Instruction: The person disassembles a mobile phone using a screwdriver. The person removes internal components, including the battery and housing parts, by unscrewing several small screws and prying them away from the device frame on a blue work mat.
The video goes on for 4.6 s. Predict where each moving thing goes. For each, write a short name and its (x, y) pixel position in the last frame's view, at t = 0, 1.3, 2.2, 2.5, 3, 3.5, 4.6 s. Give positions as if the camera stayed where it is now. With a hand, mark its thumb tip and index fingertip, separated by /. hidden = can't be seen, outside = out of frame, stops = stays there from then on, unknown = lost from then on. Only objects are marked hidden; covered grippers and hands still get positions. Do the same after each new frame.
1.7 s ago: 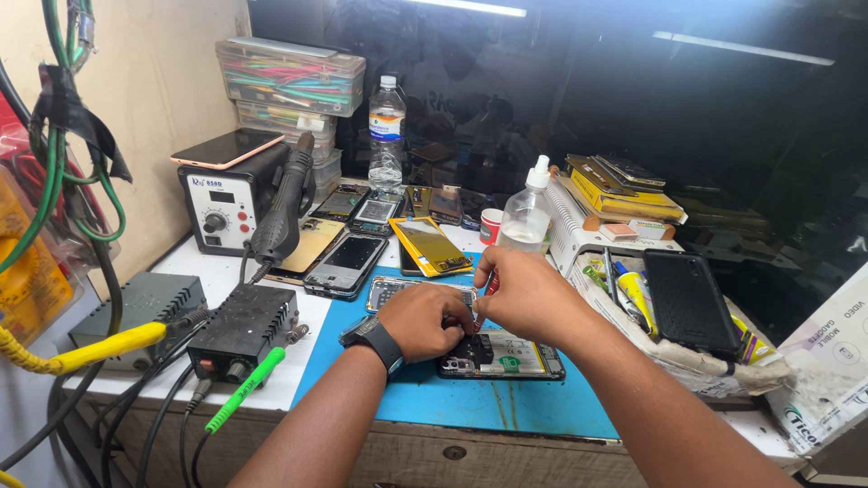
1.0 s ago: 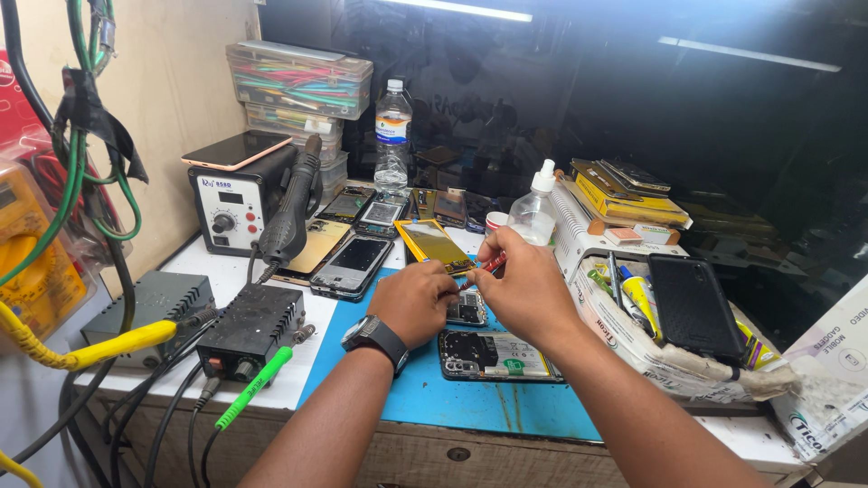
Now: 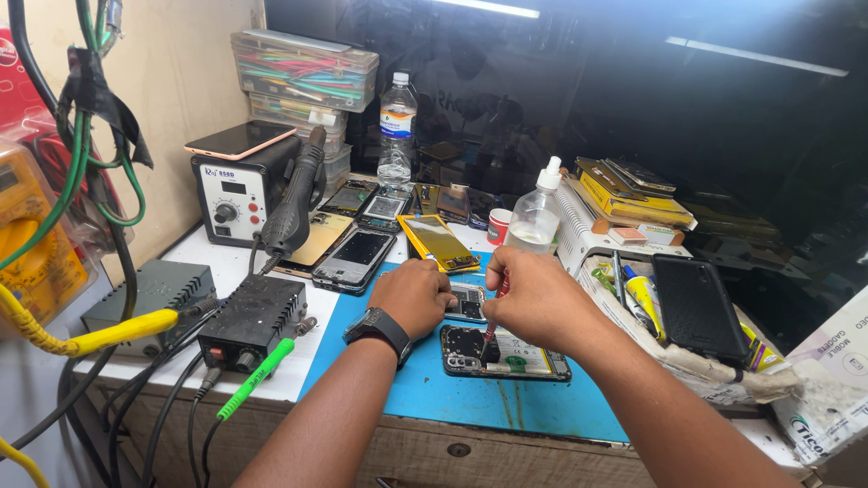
red precision screwdriver: (498, 301) (493, 310) (494, 310) (493, 313) (496, 322) (506, 312) (505, 315)
left hand: (455, 301)/(445, 300) (454, 300)/(440, 298) (451, 301)/(441, 300) (450, 301)/(441, 300) (453, 297)/(444, 295) (469, 318)/(465, 314) (471, 311)/(462, 310)
right hand: (490, 312)/(498, 292) (488, 319)/(495, 305) (488, 317)/(496, 305) (483, 327)/(486, 307) (491, 327)/(469, 301) (500, 324)/(500, 309) (498, 330)/(498, 314)

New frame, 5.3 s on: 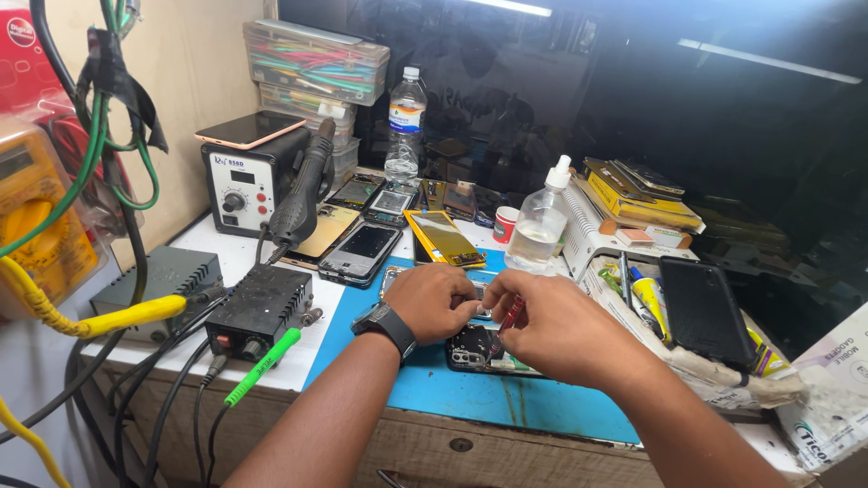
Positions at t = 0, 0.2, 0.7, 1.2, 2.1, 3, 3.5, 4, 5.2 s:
red precision screwdriver: (509, 319) (511, 315) (517, 291) (496, 267) (545, 303) (529, 322) (522, 313) (534, 309) (502, 317)
left hand: (473, 305)/(470, 305) (479, 308)/(470, 306) (475, 299)/(473, 300) (454, 284)/(456, 281) stops
right hand: (496, 334)/(491, 310) (495, 328)/(503, 312) (501, 301)/(510, 293) (485, 270)/(493, 265) (541, 299)/(542, 290) (540, 307)/(547, 281) (518, 315)/(551, 266) (525, 307)/(557, 265) (499, 320)/(509, 276)

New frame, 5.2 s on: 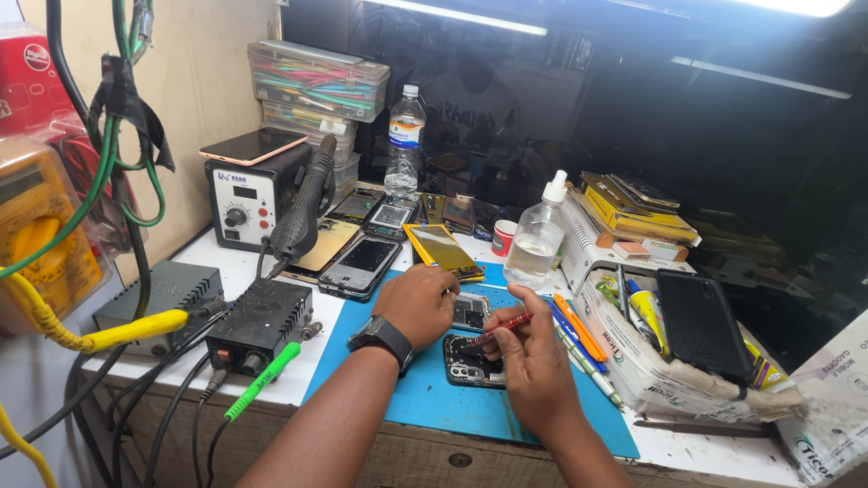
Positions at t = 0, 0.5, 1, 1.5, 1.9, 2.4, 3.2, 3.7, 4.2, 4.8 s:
red precision screwdriver: (503, 328) (458, 303) (471, 300) (482, 310) (489, 313) (499, 316) (490, 309) (493, 307) (491, 305) (490, 300)
right hand: (500, 331)/(510, 288) (445, 290)/(468, 285) (467, 312)/(471, 277) (461, 291)/(495, 286) (473, 307)/(483, 278) (470, 305)/(497, 281) (464, 322)/(493, 269) (468, 323)/(503, 263) (482, 325)/(501, 265) (478, 320)/(497, 266)

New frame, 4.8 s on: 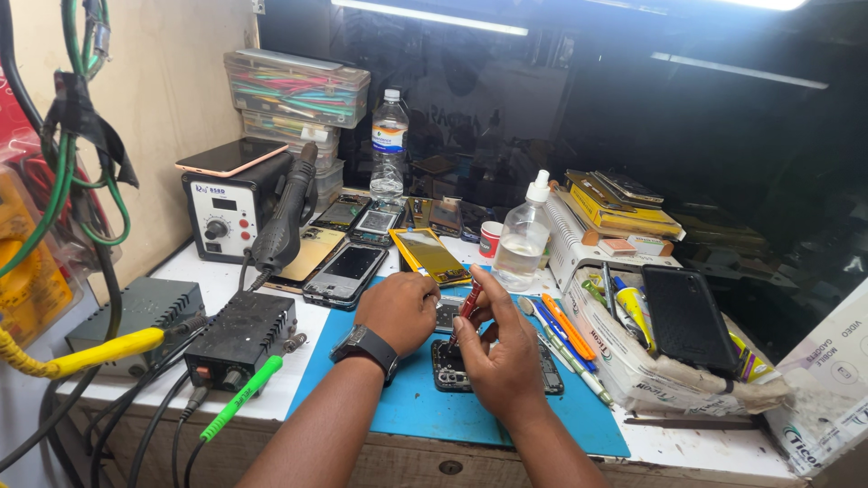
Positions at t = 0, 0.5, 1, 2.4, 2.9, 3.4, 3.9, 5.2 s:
red precision screwdriver: (469, 304) (466, 306) (459, 309) (466, 307) (481, 300) (475, 303) (472, 304) (499, 301)
right hand: (458, 324)/(475, 269) (454, 329)/(472, 270) (437, 335)/(458, 273) (460, 327)/(481, 264) (476, 308)/(501, 282) (473, 309)/(490, 291) (470, 309)/(488, 292) (494, 301)/(522, 270)

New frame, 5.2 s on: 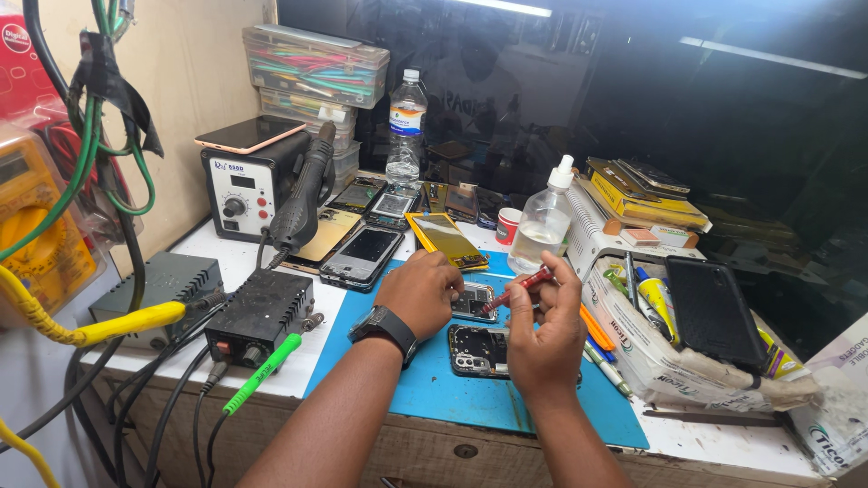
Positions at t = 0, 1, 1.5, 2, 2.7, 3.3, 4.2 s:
left hand: (452, 294)/(455, 294) (467, 329)/(460, 319) (482, 364)/(481, 316) (453, 332)/(433, 322) (469, 381)/(453, 317) (470, 387)/(476, 288) (472, 386)/(473, 307)
right hand: (514, 288)/(544, 257) (510, 289)/(537, 258) (525, 283)/(554, 255) (526, 283)/(555, 256) (526, 284)/(552, 257) (526, 288)/(556, 259) (504, 302)/(533, 271)

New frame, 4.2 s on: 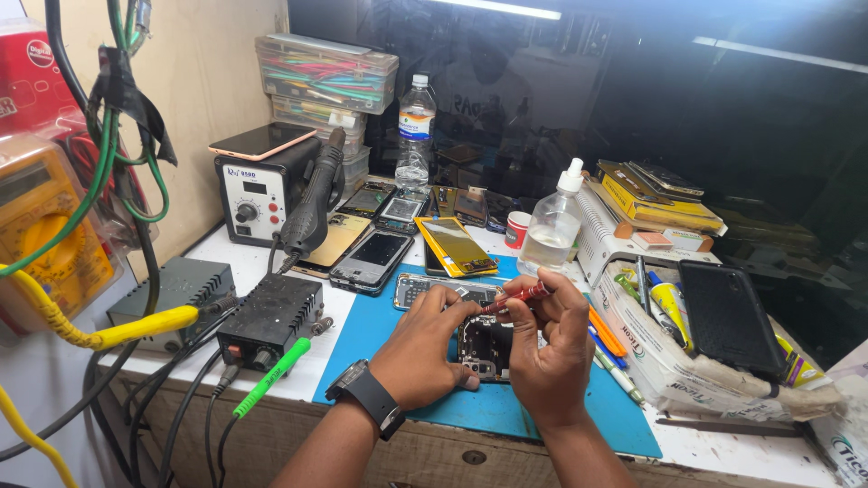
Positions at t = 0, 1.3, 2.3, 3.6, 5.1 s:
red precision screwdriver: (515, 298) (488, 313) (478, 298) (474, 285) (514, 278)
left hand: (478, 389)/(479, 310) (472, 388)/(473, 323) (473, 386)/(466, 329) (472, 386)/(464, 328) (462, 323)/(471, 310)
right hand: (509, 304)/(537, 274) (474, 311)/(491, 291) (468, 279)/(488, 277) (469, 288)/(477, 267) (496, 298)/(503, 274)

